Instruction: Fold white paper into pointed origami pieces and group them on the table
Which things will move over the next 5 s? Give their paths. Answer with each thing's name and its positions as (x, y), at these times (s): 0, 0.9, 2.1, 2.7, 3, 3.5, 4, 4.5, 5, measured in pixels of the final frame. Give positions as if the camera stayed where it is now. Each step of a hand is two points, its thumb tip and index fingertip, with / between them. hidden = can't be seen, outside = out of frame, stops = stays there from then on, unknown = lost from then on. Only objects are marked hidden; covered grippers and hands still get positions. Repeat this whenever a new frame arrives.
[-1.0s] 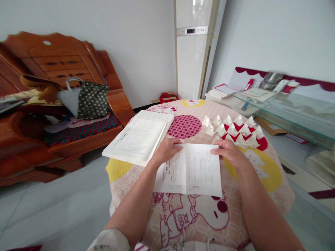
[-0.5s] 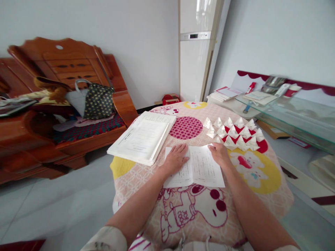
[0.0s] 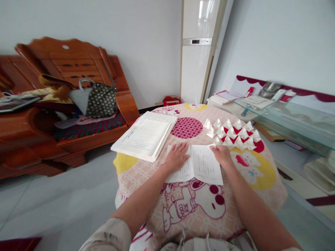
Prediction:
white printed half-sheet with small text: (206, 164) (209, 164) (218, 166) (197, 170) (197, 170) (197, 170) (197, 170) (197, 171) (192, 162)
white printed half-sheet with bold heading: (179, 167) (180, 165) (180, 162) (148, 139) (147, 142) stops
left hand: (188, 155)/(188, 146) (188, 155)/(188, 146) (173, 142)/(178, 140) (145, 124)/(147, 117) (178, 142)/(183, 136) (183, 151)/(189, 148) (183, 152)/(189, 150) (186, 151)/(190, 147) (179, 145)/(183, 143)
right hand: (211, 147)/(217, 154) (216, 161)/(218, 167) (224, 171)/(220, 168) (218, 156)/(215, 157) (225, 149)/(222, 150) (219, 146)/(219, 151) (215, 145)/(214, 144) (204, 153)/(202, 156) (200, 159)/(198, 155)

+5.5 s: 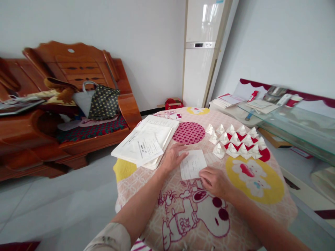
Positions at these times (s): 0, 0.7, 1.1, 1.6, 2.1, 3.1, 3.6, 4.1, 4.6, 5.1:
left hand: (186, 153)/(188, 149) (185, 159)/(181, 165) (181, 160)/(180, 163) (180, 160)/(178, 164) (181, 160)/(178, 165) (179, 159)/(178, 159) (184, 160)/(190, 160) (185, 169)/(195, 164) stops
right hand: (204, 178)/(201, 182) (201, 163)/(201, 166) (203, 162)/(200, 155) (203, 161)/(199, 160) (203, 162)/(199, 161) (203, 161)/(199, 161) (203, 161)/(200, 163) (204, 162)/(200, 161) (195, 162)/(192, 165) (193, 169)/(191, 172)

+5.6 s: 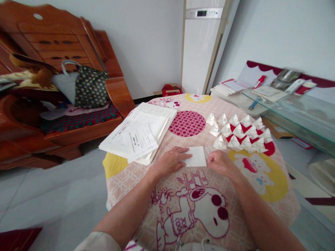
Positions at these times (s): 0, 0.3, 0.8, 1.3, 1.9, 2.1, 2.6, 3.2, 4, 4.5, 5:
white printed half-sheet with small text: (194, 157) (192, 156) (190, 156) (188, 157) (188, 151) (186, 142) (191, 154) (191, 160) (189, 159) (190, 158) (190, 153)
left hand: (183, 164)/(192, 156) (184, 164)/(191, 156) (181, 165)/(190, 153) (178, 152)/(183, 144) (181, 144)/(181, 146) (175, 139)/(176, 142) (183, 148)/(182, 149) (187, 158)/(193, 156) (181, 158)/(189, 154) (186, 159)/(188, 162) (183, 161)/(188, 158)
right hand: (212, 165)/(211, 167) (197, 161)/(195, 163) (194, 164)/(194, 164) (195, 164)/(194, 164) (197, 155)/(199, 159) (200, 147)/(201, 156) (198, 149)/(200, 157) (197, 154)/(201, 160) (200, 177)/(194, 169) (199, 167)/(196, 170) (199, 159)/(195, 161)

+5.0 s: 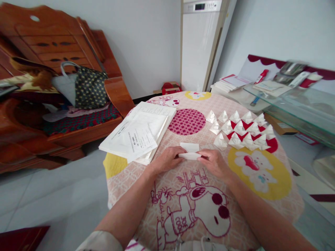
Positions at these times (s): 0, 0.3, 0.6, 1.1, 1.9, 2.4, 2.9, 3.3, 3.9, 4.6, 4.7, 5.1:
left hand: (183, 159)/(188, 157) (183, 151)/(178, 156) (183, 150)/(179, 154) (182, 149)/(180, 152) (182, 147)/(180, 150) (182, 148)/(180, 151) (182, 148)/(179, 151) (182, 148)/(179, 151) (182, 147)/(188, 149) (187, 154)/(190, 149) stops
right hand: (199, 158)/(195, 160) (199, 153)/(196, 144) (199, 154)/(196, 142) (198, 153)/(195, 149) (198, 152)/(195, 148) (198, 151)/(195, 147) (197, 151)/(195, 148) (197, 151)/(195, 148) (198, 151)/(196, 147) (199, 152)/(196, 148) (198, 152)/(195, 150) (193, 154)/(191, 155)

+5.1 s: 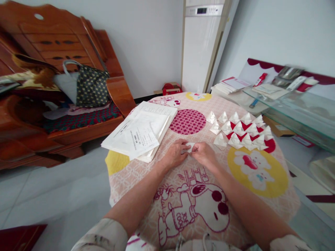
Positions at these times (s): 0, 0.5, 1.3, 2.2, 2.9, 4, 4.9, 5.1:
white printed half-sheet with small text: (191, 147) (193, 149) (189, 149) (193, 152) (195, 156) (192, 166) (186, 154) (190, 153)
left hand: (186, 153)/(191, 149) (186, 153)/(191, 148) (178, 152)/(190, 147) (188, 145)/(188, 150) (188, 151)/(187, 153) (191, 153)/(188, 156) (184, 143)/(181, 146) (186, 142)/(183, 145)
right hand: (193, 153)/(192, 154) (204, 155)/(203, 156) (196, 154)/(196, 154) (199, 146)/(201, 153) (199, 146)/(205, 153) (193, 155)/(199, 161) (199, 149)/(201, 154) (198, 144)/(198, 152)

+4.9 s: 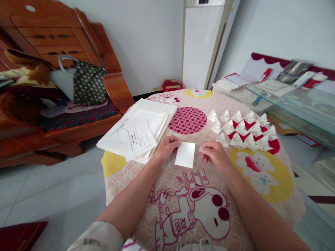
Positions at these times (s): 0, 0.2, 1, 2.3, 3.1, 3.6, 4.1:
white printed half-sheet with small text: (185, 155) (190, 154) (194, 153) (198, 145) (198, 150) (197, 151) (195, 153)
left hand: (183, 144)/(180, 146) (185, 142)/(182, 145) (188, 143)/(186, 144) (183, 150)/(193, 144) (181, 149)/(187, 150) (182, 153)/(187, 154) unknown
right hand: (199, 150)/(201, 156) (198, 145)/(198, 154) (198, 149)/(202, 156) (203, 147)/(202, 139) (203, 147)/(202, 137) (204, 146)/(203, 142) (203, 150)/(195, 148)

